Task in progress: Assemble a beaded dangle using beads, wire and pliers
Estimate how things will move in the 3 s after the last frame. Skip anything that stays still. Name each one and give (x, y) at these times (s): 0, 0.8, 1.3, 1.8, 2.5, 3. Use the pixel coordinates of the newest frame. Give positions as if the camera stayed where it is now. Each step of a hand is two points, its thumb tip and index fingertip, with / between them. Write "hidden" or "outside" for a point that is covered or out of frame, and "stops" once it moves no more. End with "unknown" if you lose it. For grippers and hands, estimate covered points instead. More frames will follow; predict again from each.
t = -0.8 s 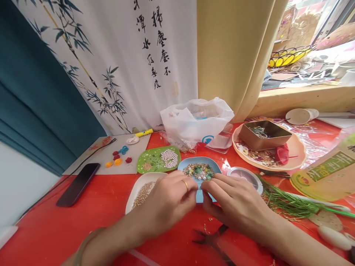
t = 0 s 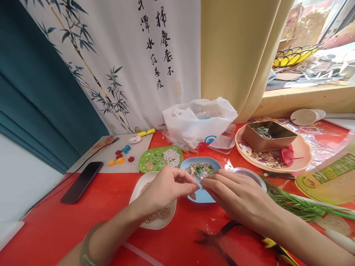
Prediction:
thin wire with beads: (200, 185) (201, 189) (202, 192) (199, 194) (197, 192) (197, 192)
right hand: (210, 190)/(202, 187) (211, 188)/(208, 195) (209, 190)/(210, 198) (252, 185)/(243, 183) (235, 260)/(219, 230) unknown

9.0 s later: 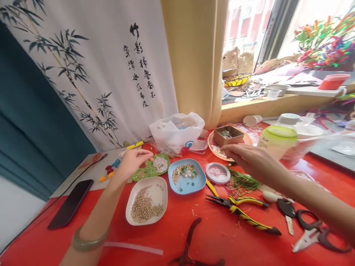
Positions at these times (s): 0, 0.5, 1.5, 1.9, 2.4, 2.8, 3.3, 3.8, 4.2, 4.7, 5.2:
yellow and black pliers: (235, 205) (235, 205) (225, 185) (218, 183) (218, 176) (218, 175) (216, 176) (217, 177) stops
thin wire with beads: (154, 156) (211, 153) (189, 153) (195, 157) (204, 168) (203, 167) (202, 168) (203, 169) stops
left hand: (154, 153)/(152, 154) (211, 155)/(209, 155) (190, 153)/(191, 152) (197, 157)/(195, 154) (206, 166)/(207, 165) (205, 166)/(206, 165) (204, 166)/(205, 166) (206, 170)/(205, 168) (205, 169)/(204, 169) (208, 170)/(207, 172) (207, 167)/(206, 170)
right hand: (229, 154)/(222, 153) (227, 155)/(220, 154) (228, 189)/(222, 190) (218, 185)/(215, 188) (217, 177)/(210, 178) (219, 179)/(209, 176) (217, 180)/(211, 184) (217, 181)/(210, 186) (217, 180)/(215, 189) stops

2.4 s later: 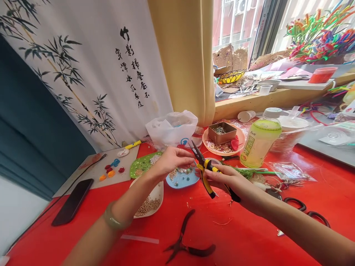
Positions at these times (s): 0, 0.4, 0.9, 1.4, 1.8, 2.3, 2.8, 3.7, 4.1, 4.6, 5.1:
yellow and black pliers: (207, 169) (207, 169) (206, 170) (207, 170) (210, 171) (209, 172) (210, 171) (225, 172) (240, 171) (235, 170) (235, 171)
thin wire with beads: (195, 163) (194, 161) (193, 163) (193, 163) (193, 163) (195, 165) (195, 164) (202, 171) (186, 148) (173, 106) (178, 137)
left hand: (196, 160)/(197, 159) (195, 160)/(197, 159) (195, 160)/(196, 161) (195, 164)/(195, 162) (194, 163)/(195, 163) (197, 163)/(197, 165) (196, 161)/(197, 164) (205, 168)/(201, 170) (186, 145)/(185, 147) (173, 103)/(170, 101) (176, 132)/(173, 132)
right hand: (204, 169)/(200, 171) (206, 171)/(199, 169) (204, 172)/(201, 177) (204, 173)/(199, 178) (204, 172)/(204, 180) (205, 174)/(202, 181) (203, 173)/(202, 181) (217, 169)/(224, 186) (238, 174)/(248, 181) (227, 162)/(230, 167) (185, 138)/(184, 142)

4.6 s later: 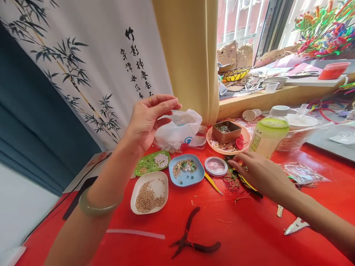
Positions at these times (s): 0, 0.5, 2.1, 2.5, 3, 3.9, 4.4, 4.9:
thin wire with beads: (179, 105) (183, 135) (188, 178) (187, 176) (183, 174) (183, 179) stops
left hand: (179, 102)/(175, 100) (181, 131)/(178, 131) (191, 181)/(190, 182) (187, 175)/(187, 175) (184, 171)/(183, 168) (182, 178)/(182, 162) (183, 178)/(183, 177) (181, 178)/(187, 178)
right hand: (231, 161)/(235, 165) (190, 136)/(189, 141) (221, 123)/(220, 126) (189, 175)/(192, 182) (183, 175)/(187, 181) (185, 177)/(191, 183) (189, 177)/(195, 183) (193, 170)/(198, 175)

